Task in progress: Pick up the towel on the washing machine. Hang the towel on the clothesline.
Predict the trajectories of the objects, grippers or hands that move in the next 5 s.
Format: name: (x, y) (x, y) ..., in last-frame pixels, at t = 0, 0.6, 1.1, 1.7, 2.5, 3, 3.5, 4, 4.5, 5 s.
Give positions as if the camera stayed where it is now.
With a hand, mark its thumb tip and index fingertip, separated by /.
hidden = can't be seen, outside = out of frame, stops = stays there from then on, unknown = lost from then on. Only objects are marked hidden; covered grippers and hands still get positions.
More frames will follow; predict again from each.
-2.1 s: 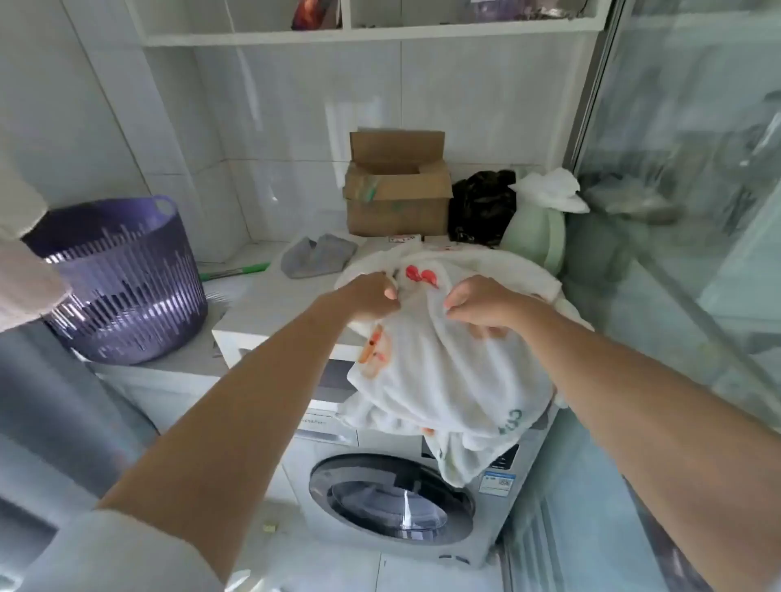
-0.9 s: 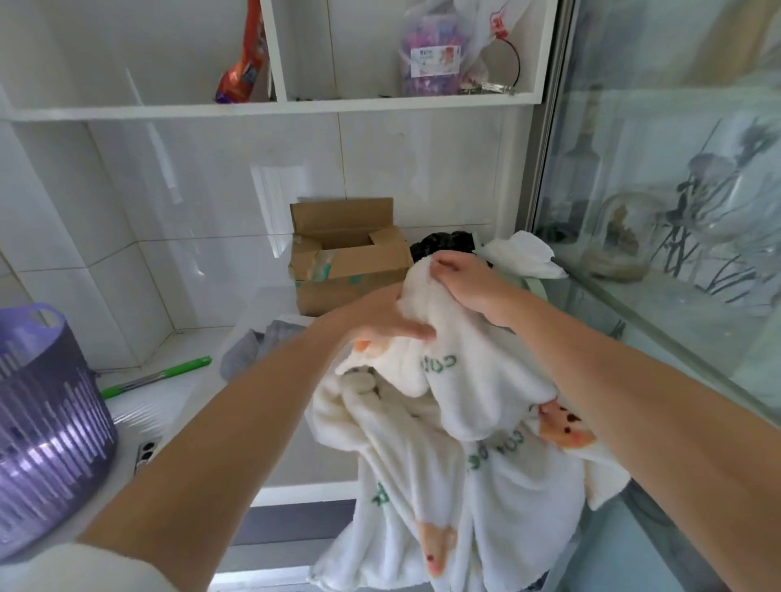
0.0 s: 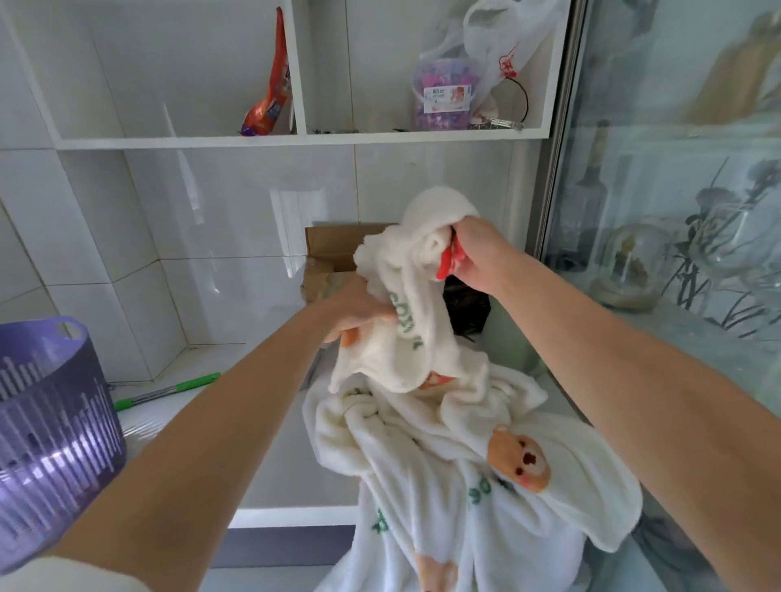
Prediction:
white bear-print towel: (445, 354) (472, 330) (435, 363) (458, 371) outside hidden hidden hidden hidden hidden
left hand: (407, 318)/(393, 302) (417, 200)/(396, 183) (355, 252)/(306, 223) (407, 306)/(415, 320) outside unknown
right hand: (450, 245)/(429, 227) (453, 320)/(450, 331) (437, 270)/(427, 269) (348, 241)/(379, 214) (480, 481)/(472, 492) unknown

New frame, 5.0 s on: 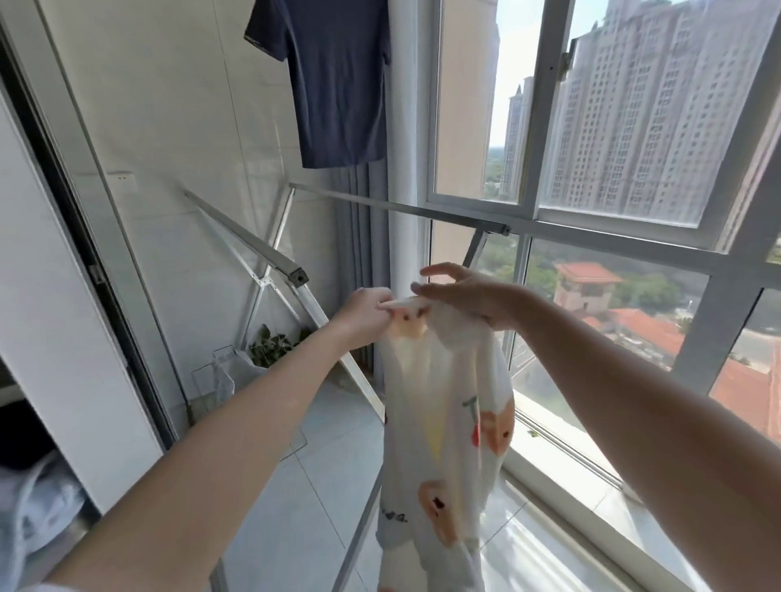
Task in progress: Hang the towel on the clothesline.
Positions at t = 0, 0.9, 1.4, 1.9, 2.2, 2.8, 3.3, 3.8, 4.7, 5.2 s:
white bear-print towel: (442, 433) (293, 398) (212, 313) (269, 264) (297, 257) (278, 292) (262, 292) (248, 279) (236, 271) (244, 253)
left hand: (396, 307)/(397, 317) (212, 270)/(238, 256) (178, 218)/(194, 217) (249, 199)/(256, 176) (263, 211)/(270, 161) (279, 218)/(288, 218) (237, 220)/(240, 220) (219, 227)/(228, 213) (215, 196)/(208, 206) (209, 198)/(213, 205)
right hand: (411, 288)/(416, 279) (316, 281)/(309, 290) (276, 185)/(283, 196) (287, 168)/(309, 154) (312, 183)/(322, 136) (278, 219)/(288, 212) (248, 224)/(253, 225) (255, 178)/(265, 182) (227, 197)/(236, 199) (237, 187)/(246, 193)

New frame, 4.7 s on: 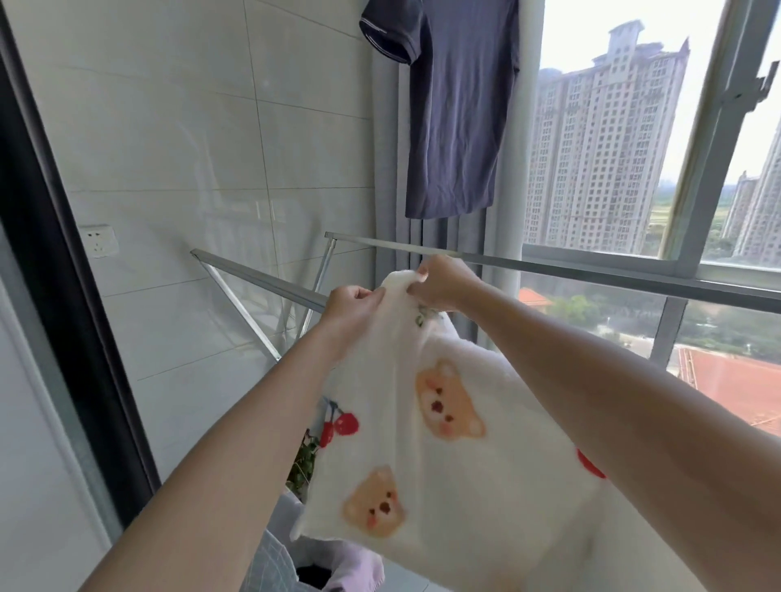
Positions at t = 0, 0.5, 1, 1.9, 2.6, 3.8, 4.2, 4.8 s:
white bear-print towel: (464, 446) (423, 385) (376, 378) (360, 373) (375, 376) (462, 412) (471, 434) (486, 429)
left hand: (386, 285)/(376, 306) (344, 282)/(345, 293) (296, 297)/(293, 303) (295, 291)/(292, 300) (299, 286)/(281, 288) (460, 329)/(435, 357) (507, 341)/(491, 371) (538, 359)/(508, 381)
right hand: (415, 287)/(419, 288) (394, 261)/(397, 268) (353, 274)/(349, 283) (308, 288)/(313, 288) (317, 288)/(320, 289) (637, 345)/(622, 342) (626, 357)/(630, 354) (776, 360)/(763, 354)

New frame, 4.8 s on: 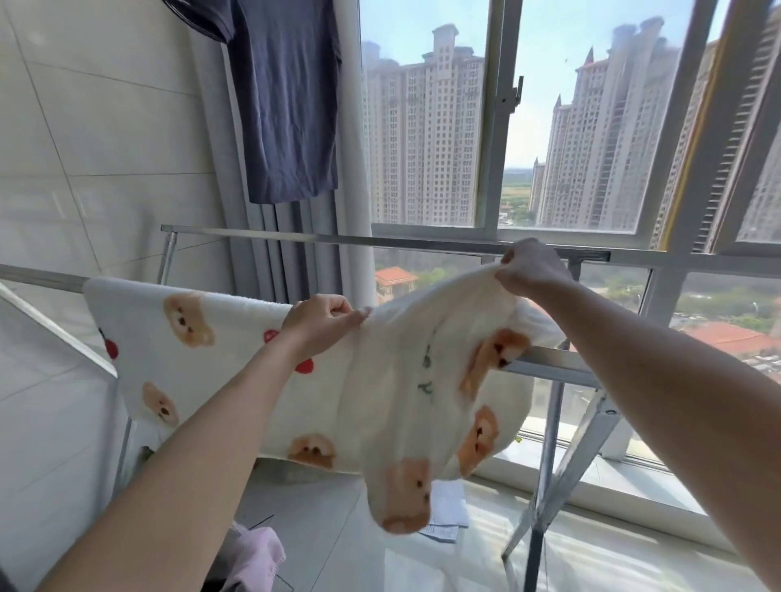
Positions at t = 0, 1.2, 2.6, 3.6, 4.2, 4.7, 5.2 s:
white bear-print towel: (336, 372) (379, 403) (369, 417) (372, 412) (370, 417) (292, 384) (253, 373)
left hand: (367, 307)/(348, 329) (359, 314)/(355, 319) (451, 334)/(438, 328) (507, 338)/(497, 342) (295, 305)/(302, 299) (203, 269)/(161, 277) (155, 284)/(125, 286)
right hand: (506, 279)/(503, 277) (556, 345)/(534, 339) (549, 374)/(545, 351) (573, 380)/(565, 355) (394, 310)/(388, 309) (228, 300)/(229, 296) (191, 300)/(180, 288)

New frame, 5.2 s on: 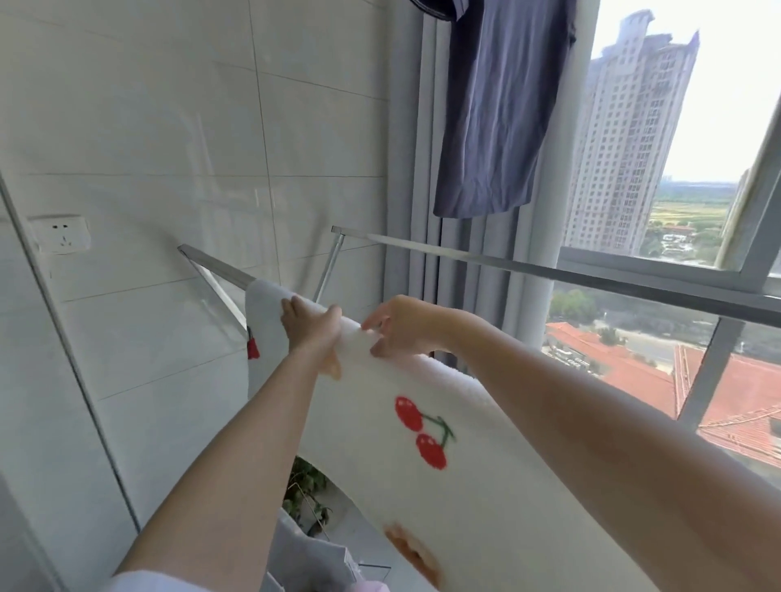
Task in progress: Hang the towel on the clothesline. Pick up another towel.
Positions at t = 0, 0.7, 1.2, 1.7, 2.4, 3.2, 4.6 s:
white bear-print towel: (427, 458) (419, 463) (421, 452) (402, 438) (566, 582) outside hidden
left hand: (332, 311)/(302, 305) (299, 326)/(283, 306) (317, 297)/(284, 302) (296, 301)/(263, 298) (489, 362)/(492, 363) outside unknown
right hand: (375, 351)/(361, 327) (366, 339)/(370, 339) (346, 349)/(352, 311) (343, 352)/(337, 311) (545, 428)/(527, 397) outside unknown

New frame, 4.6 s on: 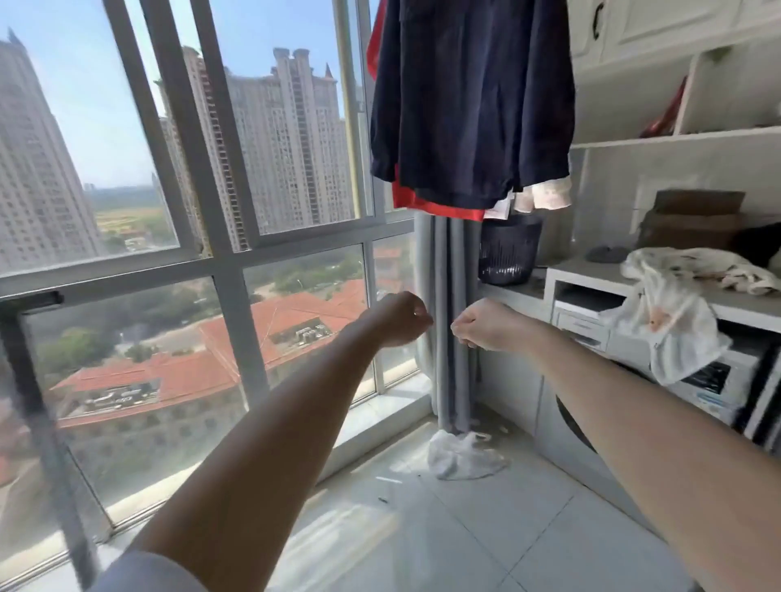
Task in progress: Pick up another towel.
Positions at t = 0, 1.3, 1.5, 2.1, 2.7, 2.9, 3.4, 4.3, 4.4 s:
white bear-print towel: (677, 305) (677, 305) (677, 305) (684, 294) (655, 278) (657, 278) (640, 267) (595, 274) (580, 277)
left hand: (427, 319)/(426, 326) (654, 247)/(649, 256) (658, 255)/(656, 262) (671, 275)/(656, 263) (628, 252)/(635, 244) (657, 265)/(661, 268) (639, 231)/(637, 230) (561, 237)/(555, 241) (543, 240)/(536, 244)
right hand: (459, 327)/(463, 340) (693, 250)/(696, 254) (686, 251)/(685, 261) (674, 274)/(687, 277) (679, 269)/(667, 268) (667, 279)/(663, 278) (677, 257)/(682, 256) (580, 232)/(578, 245) (563, 237)/(565, 246)

